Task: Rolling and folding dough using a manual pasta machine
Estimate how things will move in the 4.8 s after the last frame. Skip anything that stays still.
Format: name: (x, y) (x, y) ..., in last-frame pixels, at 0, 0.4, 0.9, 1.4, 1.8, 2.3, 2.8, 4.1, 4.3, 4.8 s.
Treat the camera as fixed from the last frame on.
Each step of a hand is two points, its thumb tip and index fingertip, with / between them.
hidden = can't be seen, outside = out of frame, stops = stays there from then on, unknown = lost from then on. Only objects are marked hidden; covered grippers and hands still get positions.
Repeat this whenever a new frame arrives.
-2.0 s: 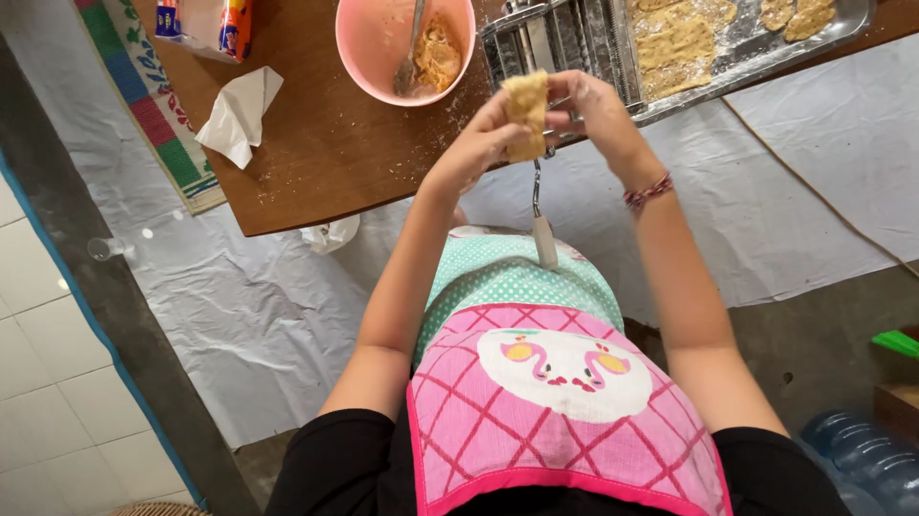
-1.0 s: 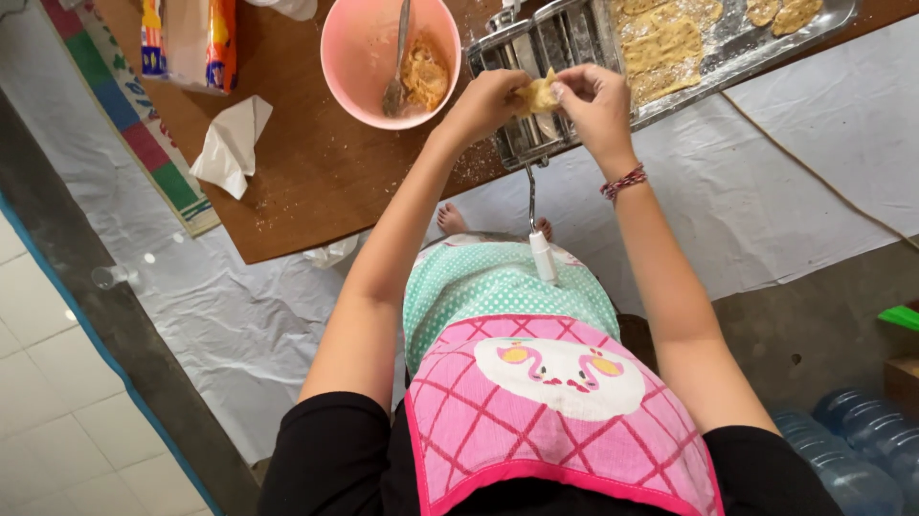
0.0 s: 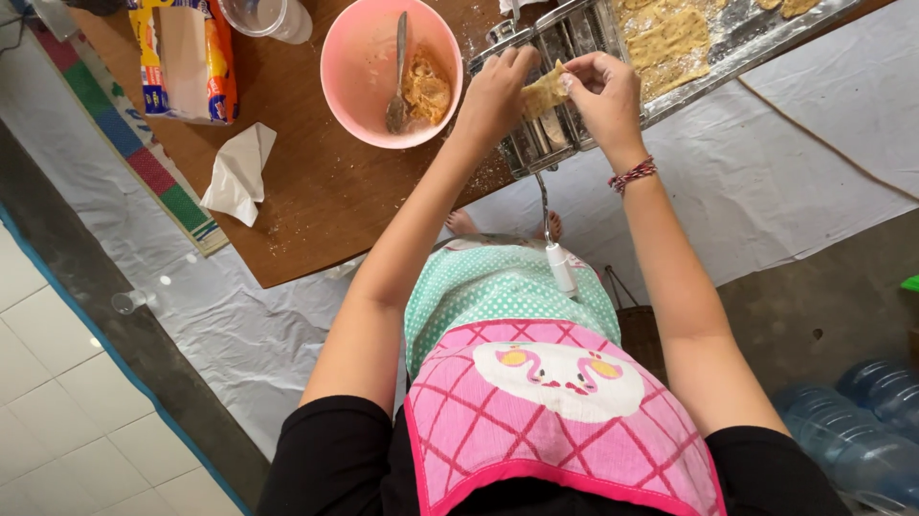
long yellow dough strip: (544, 93) (555, 88) (558, 97) (554, 98) (545, 103) (538, 106) (484, 138) (497, 116) (512, 103) (496, 108)
pasta machine crank with white grip: (554, 254) (554, 254) (549, 258) (586, 198) (518, 259) (556, 214) (598, 231) (592, 192) (592, 190) (532, 212)
left hand: (515, 89)/(531, 67) (525, 105)/(532, 88) (495, 121)/(508, 131) (496, 120)/(512, 121) (504, 119)/(522, 122) (492, 118)/(495, 130) (468, 111)/(477, 122) (495, 75)/(500, 75) (506, 60)/(510, 67) (489, 65)/(487, 85)
right hand: (562, 77)/(562, 71) (587, 75)/(588, 63) (536, 276)/(547, 266) (582, 192)/(591, 198) (505, 280)/(515, 269) (553, 220)/(553, 223) (576, 250)/(588, 252) (585, 194)/(594, 200) (584, 192)/(593, 197) (528, 228)/(525, 221)

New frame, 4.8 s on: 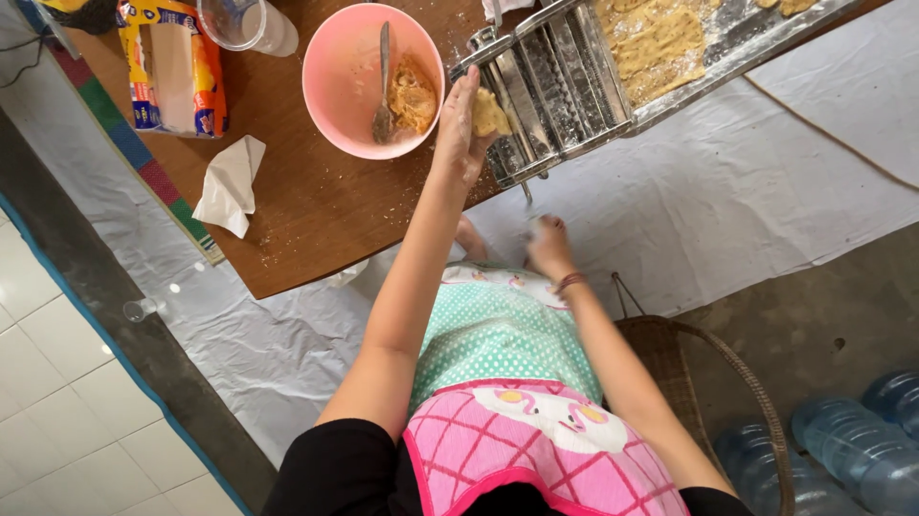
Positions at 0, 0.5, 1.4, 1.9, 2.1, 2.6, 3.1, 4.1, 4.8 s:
long yellow dough strip: (490, 115) (469, 129) (498, 127) (505, 119) (478, 152) (471, 151) (460, 137) (449, 148) (489, 117)
pasta machine crank with white grip: (533, 219) (600, 227) (597, 206) (490, 269) (564, 257) (519, 228) (551, 259) (601, 196) (590, 193)
left hand: (478, 71)/(478, 91) (451, 125)/(440, 127) (494, 117)/(493, 101) (492, 132)/(494, 122) (485, 138)/(483, 141) (465, 131)/(463, 152) (471, 128)/(463, 141) (471, 143)/(459, 161) (494, 80)/(497, 110)
right hand: (529, 236)/(526, 229) (587, 249)/(594, 241) (582, 212)/(592, 214) (473, 293)/(487, 295) (544, 283)/(550, 276) (498, 245)/(516, 241) (529, 284)/(538, 284) (590, 196)/(603, 198) (583, 195)/(592, 203)

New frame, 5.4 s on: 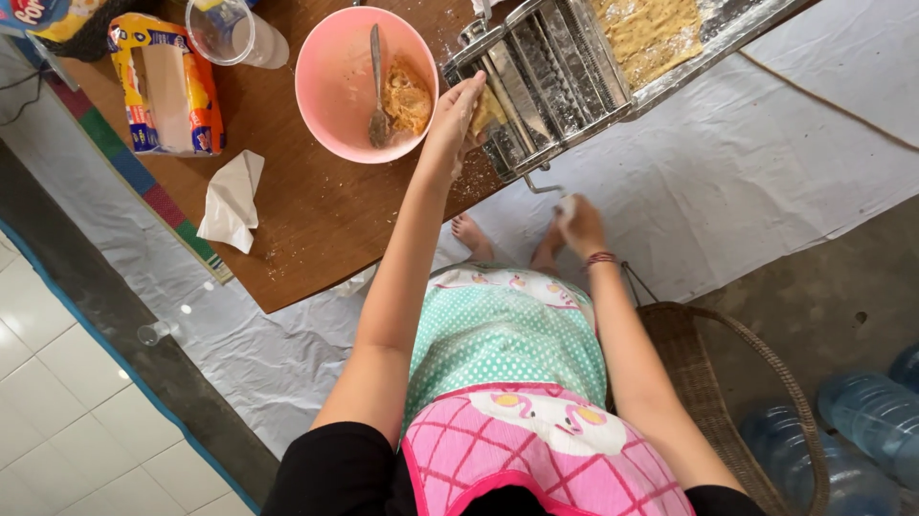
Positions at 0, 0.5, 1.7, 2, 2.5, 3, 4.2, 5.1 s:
long yellow dough strip: (487, 110) (461, 127) (497, 126) (485, 154) (467, 155) (477, 214) (803, 97) outside
pasta machine crank with white grip: (566, 201) (527, 256) (622, 195) (497, 253) (558, 206) (519, 244) stops
left hand: (485, 77)/(488, 99) (443, 139)/(434, 132) (497, 123)/(494, 112) (477, 121)/(474, 132) (458, 119)/(461, 127) (483, 197)/(478, 211) (815, 88)/(800, 90) outside
right hand: (558, 208)/(563, 209) (519, 280)/(526, 262) (600, 202)/(614, 197) (481, 270)/(492, 271) (557, 212)/(574, 208) (515, 249)/(533, 218) outside outside

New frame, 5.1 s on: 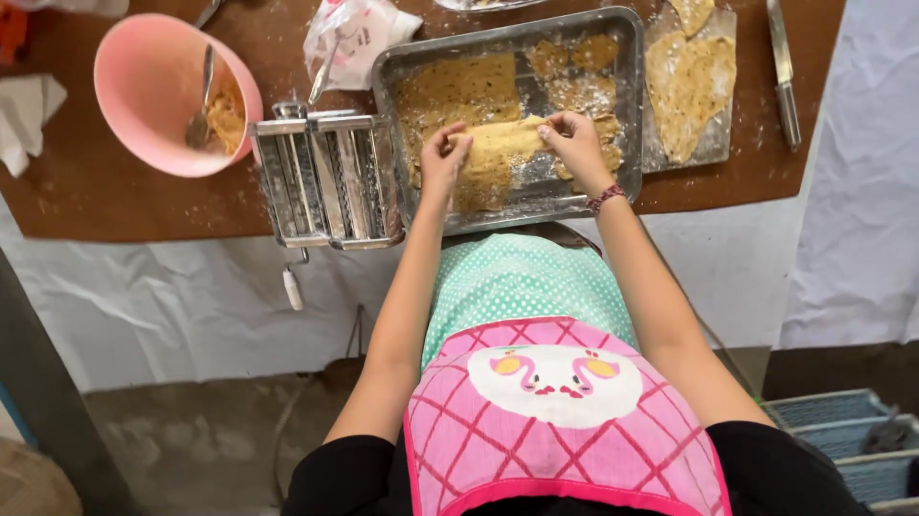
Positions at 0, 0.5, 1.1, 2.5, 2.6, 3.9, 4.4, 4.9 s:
long yellow dough strip: (503, 139) (495, 129) (476, 141) stops
left hand: (473, 139)/(462, 124) (456, 121)/(453, 110) (453, 140)/(455, 134) (336, 163)/(348, 158) (339, 165)/(349, 160) (361, 148)/(370, 142) (383, 155)/(391, 149) (381, 161)/(390, 156)
right hand: (536, 129)/(539, 122) (532, 127)/(534, 128) (497, 110)/(500, 114) (356, 65)/(356, 71) (363, 61)/(361, 69) (492, 131)/(495, 138) (513, 105)/(521, 116) (455, 134)/(454, 142)

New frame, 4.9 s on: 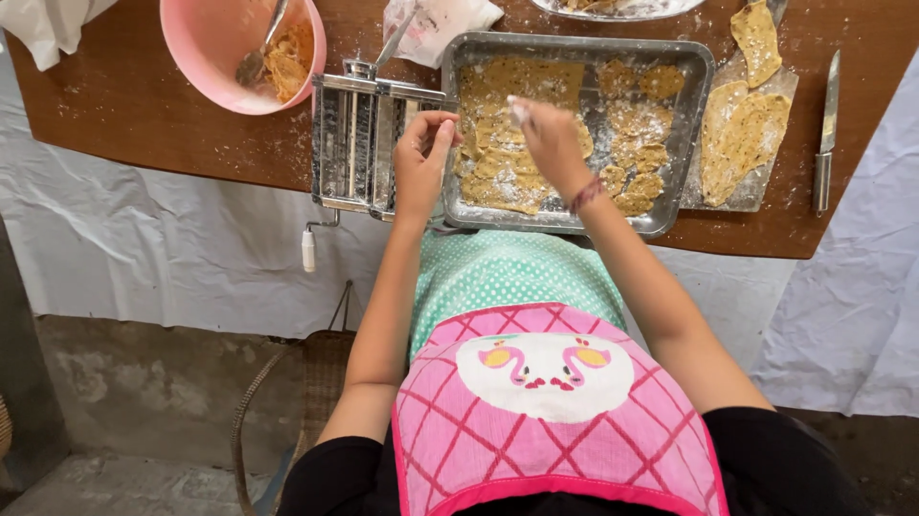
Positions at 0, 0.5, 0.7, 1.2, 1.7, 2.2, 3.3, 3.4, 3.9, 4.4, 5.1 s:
small round dough piece: (627, 116) (627, 116) (627, 116) (635, 114) (642, 112) (614, 154) (303, 177) (328, 186) (343, 202) (308, 273) (185, 162)
left hand: (449, 123)/(459, 120) (465, 125)/(472, 120) (478, 125)/(487, 120) (509, 126)/(517, 123) (543, 131)/(551, 127) (578, 156)/(569, 141) (361, 154)/(362, 145) (377, 163)/(386, 155) (382, 163)/(407, 154) (375, 203)/(397, 192) (277, 121)/(300, 122)
right hand: (515, 116)/(510, 124) (496, 177)/(493, 170) (487, 151)/(484, 152) (612, 127)/(610, 101) (612, 122)/(619, 102) (569, 141)/(572, 137) (472, 186)/(464, 155) (413, 192)/(415, 161) (355, 268)/(355, 241) (388, 211)/(400, 226) (343, 175)/(336, 165)

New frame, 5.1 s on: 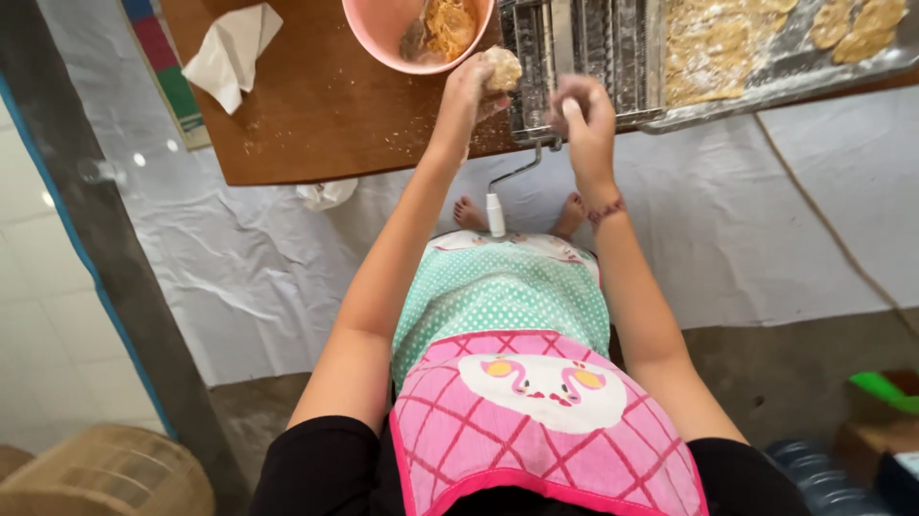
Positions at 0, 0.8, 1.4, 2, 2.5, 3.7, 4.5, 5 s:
pasta machine crank with white grip: (494, 205) (474, 214) (584, 196) (614, 219) (495, 239) (602, 191) (473, 221) (609, 197)
small round dough piece: (498, 69) (519, 74) (529, 76) (528, 89) (534, 80) (482, 103) (536, 52) (508, 66)
left hand: (495, 62)/(509, 61) (544, 56)/(520, 73) (506, 78)/(512, 95) (522, 85)/(528, 87) (500, 74)/(502, 86) (486, 68)/(483, 87) (542, 14)/(546, 18) (494, 36)/(489, 41)
right hand: (568, 98)/(559, 89) (457, 234)/(466, 243) (565, 208)/(589, 208) (596, 227)/(604, 236) (475, 272)/(485, 271) (586, 195)/(597, 198) (455, 237)/(459, 218) (588, 203)/(596, 212)

